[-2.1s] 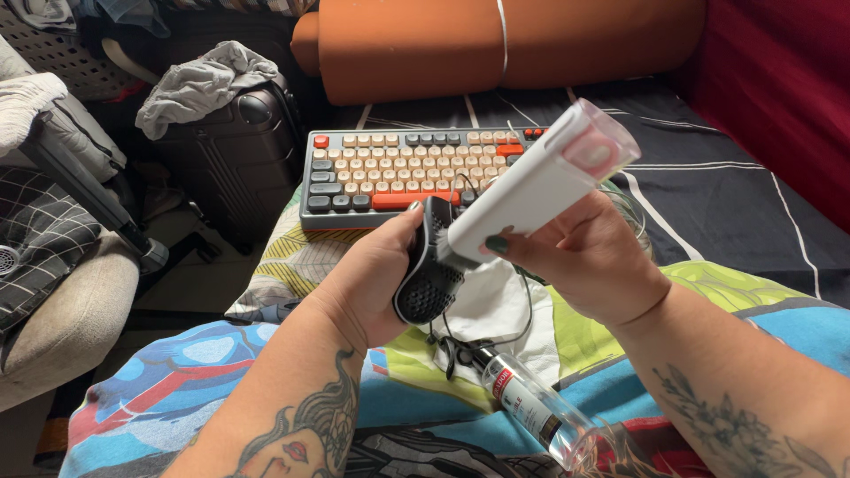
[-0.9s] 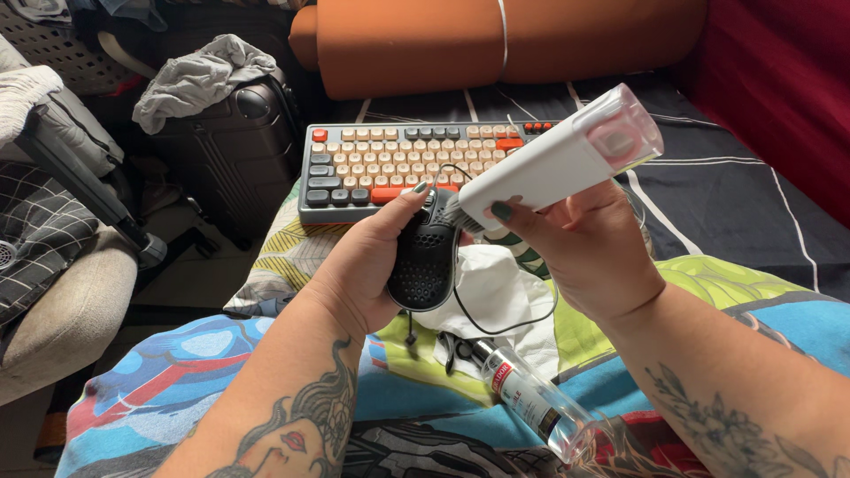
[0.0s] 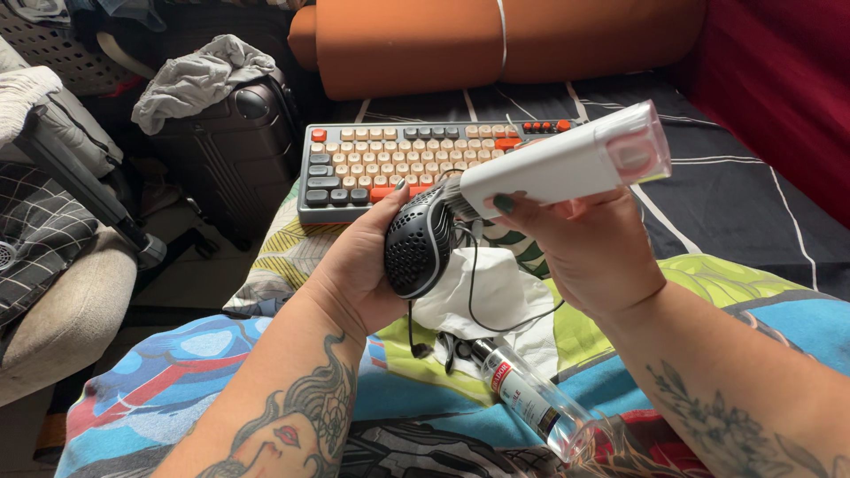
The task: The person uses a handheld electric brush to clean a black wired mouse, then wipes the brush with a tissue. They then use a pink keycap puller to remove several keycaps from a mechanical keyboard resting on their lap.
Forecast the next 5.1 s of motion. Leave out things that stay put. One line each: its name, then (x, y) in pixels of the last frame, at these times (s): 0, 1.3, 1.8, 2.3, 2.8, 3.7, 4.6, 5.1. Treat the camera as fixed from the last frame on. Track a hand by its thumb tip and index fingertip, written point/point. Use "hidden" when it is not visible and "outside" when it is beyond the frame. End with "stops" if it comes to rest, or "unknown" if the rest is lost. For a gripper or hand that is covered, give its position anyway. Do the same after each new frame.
black wired mouse: (420, 244) (413, 236) (400, 227) (408, 218) (419, 234) (436, 255) (420, 249) (427, 235)
white cleaning brush: (551, 169) (539, 186) (535, 208) (526, 220) (520, 202) (549, 174) (509, 204) (510, 210)
clear plastic brush cap: (635, 145) (624, 163) (621, 184) (618, 192) (599, 157) (633, 149) (572, 154) (575, 173)
pink keycap puller: (631, 154) (623, 171) (618, 194) (618, 204) (596, 165) (622, 163) (567, 162) (567, 185)
left hand: (406, 187)/(443, 202) (393, 189)/(436, 190) (363, 196)/(426, 198) (368, 169)/(416, 183) (397, 186)/(414, 196) (427, 198)/(443, 208) (419, 193)/(454, 210) (408, 196)/(449, 203)
right hand: (505, 209)/(515, 166) (502, 223)/(497, 181) (497, 249)/(501, 191) (487, 270)/(484, 206) (491, 254)/(518, 160) (507, 219)/(512, 182) (484, 260)/(483, 204) (480, 272)/(472, 223)

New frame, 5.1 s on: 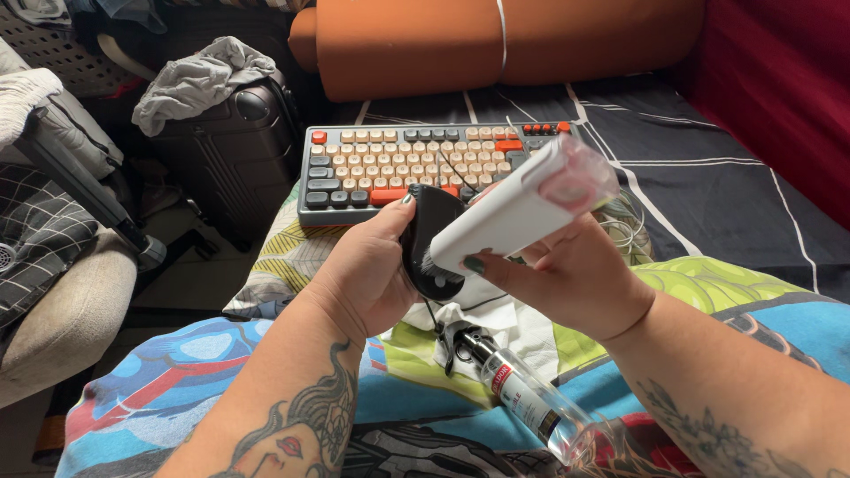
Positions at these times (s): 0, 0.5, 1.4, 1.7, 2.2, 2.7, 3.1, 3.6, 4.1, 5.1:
black wired mouse: (428, 236) (427, 239) (438, 247) (412, 212) (406, 181) (432, 168) (481, 210) (502, 223) (501, 188) (678, 51)
white cleaning brush: (511, 212) (518, 217) (562, 162) (517, 234) (491, 281) (499, 299) stops
clear plastic brush cap: (576, 175) (587, 179) (626, 117) (536, 186) (486, 226) (494, 229) hidden hidden hidden hidden
pink keycap puller: (568, 187) (579, 191) (622, 117) (557, 168) (483, 227) (494, 230) hidden hidden hidden hidden
left hand: (408, 198)/(450, 204) (415, 197)/(455, 211) (431, 190)/(462, 211) (384, 152)/(448, 170) (395, 130)/(435, 116) (455, 178)/(470, 139) (488, 232)/(500, 177) (492, 254)/(495, 175) (483, 201)/(418, 112) (640, 76)/(619, 52)
right hand: (481, 273)/(473, 225) (486, 272)/(478, 215) (535, 185)/(541, 161) (505, 243)/(502, 247) (480, 292)/(493, 268) (500, 251)/(518, 220) (555, 174)/(517, 132) (508, 205)/(486, 172) (517, 193)/(504, 146) (806, 40)/(611, 40)

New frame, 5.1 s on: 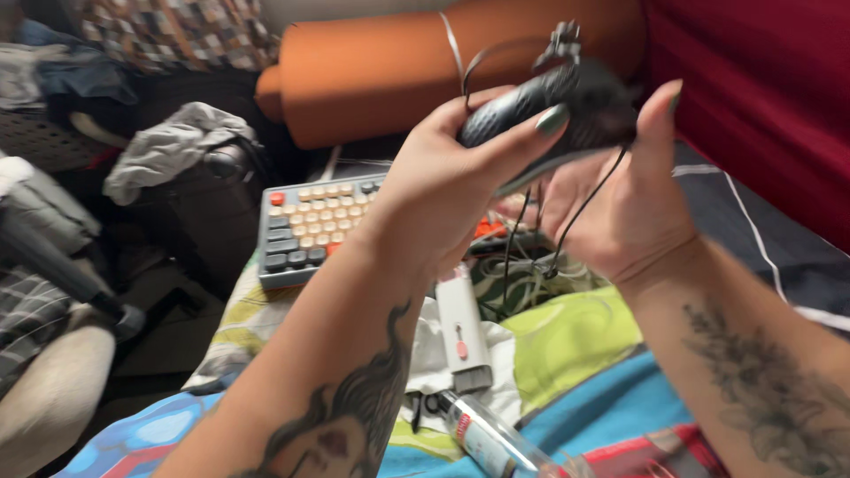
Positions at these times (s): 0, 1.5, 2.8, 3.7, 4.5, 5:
black wired mouse: (551, 119) (675, 247) (588, 312) stops
white cleaning brush: (461, 329) hidden (463, 344) (434, 304) (446, 304) (439, 323)
left hand: (550, 124)/(540, 95) (647, 164)/(623, 167) (330, 264)/(292, 229) (456, 325)/(453, 312) (462, 325)/(455, 330) (464, 342)/(436, 306)
right hand: (685, 84)/(527, 89) (687, 247)/(716, 251) (468, 323)/(489, 289) (455, 241)/(453, 253) (471, 242)/(466, 265) (438, 278)/(436, 292)

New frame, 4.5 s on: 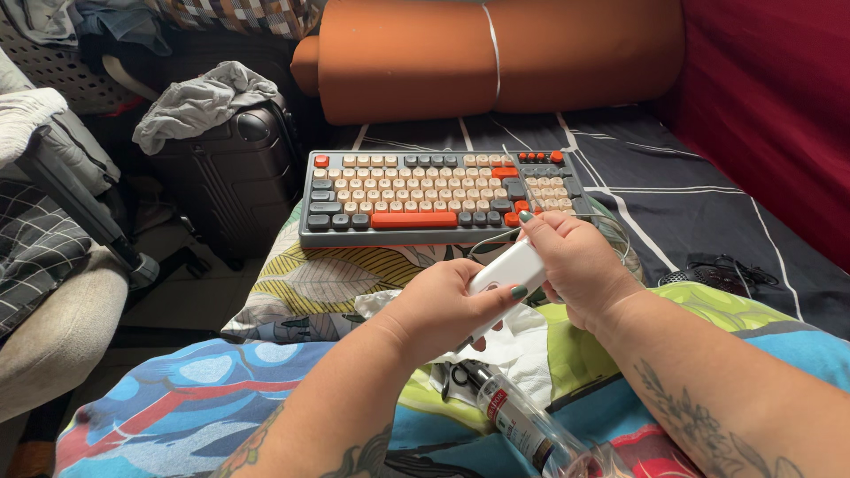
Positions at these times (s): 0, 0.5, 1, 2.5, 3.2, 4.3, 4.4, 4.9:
white cleaning brush: (510, 272) (501, 290) (487, 283) (463, 297) (430, 335) (503, 255) (557, 228) (663, 254)
pink keycap puller: hidden hidden (491, 266) (517, 245) (535, 240) hidden hidden hidden
left hand: (521, 295)/(504, 302) (520, 312)/(488, 276) (500, 304)/(467, 279) (479, 329)/(451, 304) (393, 233)/(382, 236) (500, 289)/(476, 236) (495, 289)/(475, 245) (483, 324)/(495, 299)
right hand: (528, 221)/(518, 243) (492, 251)/(487, 264) (525, 230)/(525, 247) (523, 243)/(509, 236) (538, 231)/(533, 229) (517, 246)/(509, 242) (586, 210)/(580, 206) (680, 245)/(678, 237)

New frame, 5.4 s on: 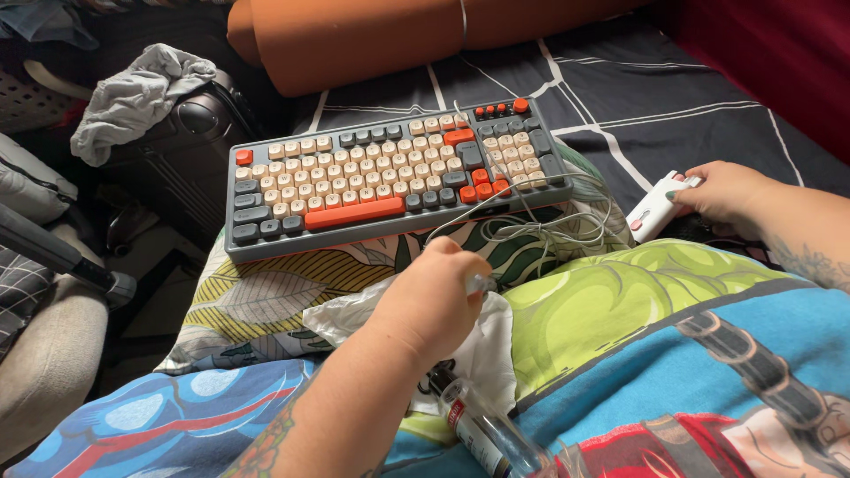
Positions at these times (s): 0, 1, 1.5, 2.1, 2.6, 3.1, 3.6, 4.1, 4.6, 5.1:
white cleaning brush: (657, 208) (625, 223) stops
clear plastic brush cap: (479, 284) (567, 189) hidden hidden hidden hidden hidden hidden hidden hidden
pink keycap puller: hidden hidden hidden hidden hidden (475, 149) (437, 185) (428, 191) (429, 191) (422, 198)
grey, cream and orange mechanical keyboard: (392, 175) (392, 175) (394, 176) (394, 180) (420, 209) (420, 198) (426, 209) stops
left hand: (477, 299)/(486, 275) (542, 181)/(530, 151) (297, 191)/(261, 168) (262, 210)/(262, 216) (333, 257)/(287, 258) (431, 275)/(377, 191) (445, 269)/(406, 196) (448, 259)/(411, 196) (422, 207)/(418, 194) (413, 214)/(421, 198)
right hand: (674, 198)/(673, 187) (566, 171)/(561, 179) (628, 223)/(628, 224) (538, 152)/(552, 185) (576, 167)/(609, 163) (472, 157)/(448, 141) (443, 171)/(427, 162) (427, 184)/(414, 169) (435, 179)/(421, 162) (426, 191)/(419, 186)

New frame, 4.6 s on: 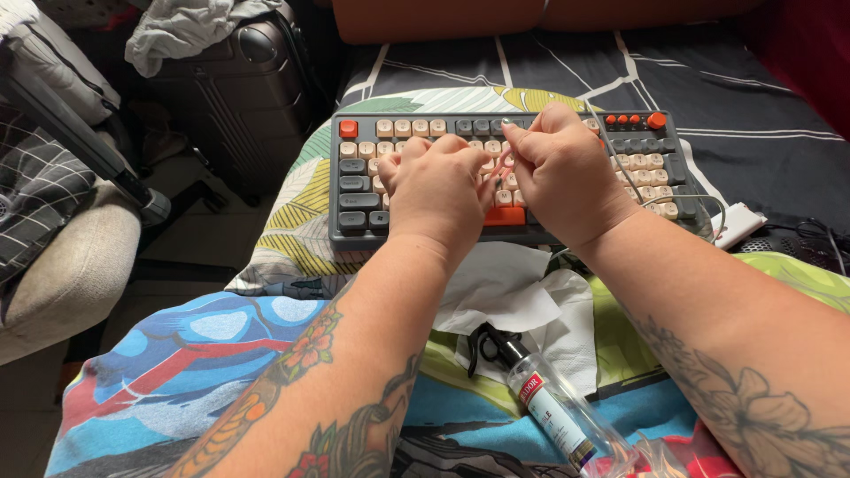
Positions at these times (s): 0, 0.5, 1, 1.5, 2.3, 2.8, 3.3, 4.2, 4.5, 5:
pink keycap puller: (503, 166) (499, 170) (488, 172) (483, 173) (491, 175) (496, 168) (497, 177) (488, 176) (496, 170) (506, 167)
left hand: (491, 181)/(488, 168) (479, 186)/(489, 172) (478, 182)/(488, 180) (475, 188)/(480, 183) (483, 180)/(479, 182) (481, 180)/(481, 176) (475, 187)/(487, 182) (477, 196)/(476, 193) (488, 189)/(484, 184) (481, 187)/(490, 179)
right hand: (512, 154)/(502, 134) (504, 164)/(498, 158) (497, 178)/(489, 168) (491, 181)/(482, 171) (505, 185)/(497, 175) (512, 176)/(506, 172) (515, 182)/(513, 180) (500, 183)/(500, 180) (503, 180)/(498, 176) (515, 172)/(506, 170)

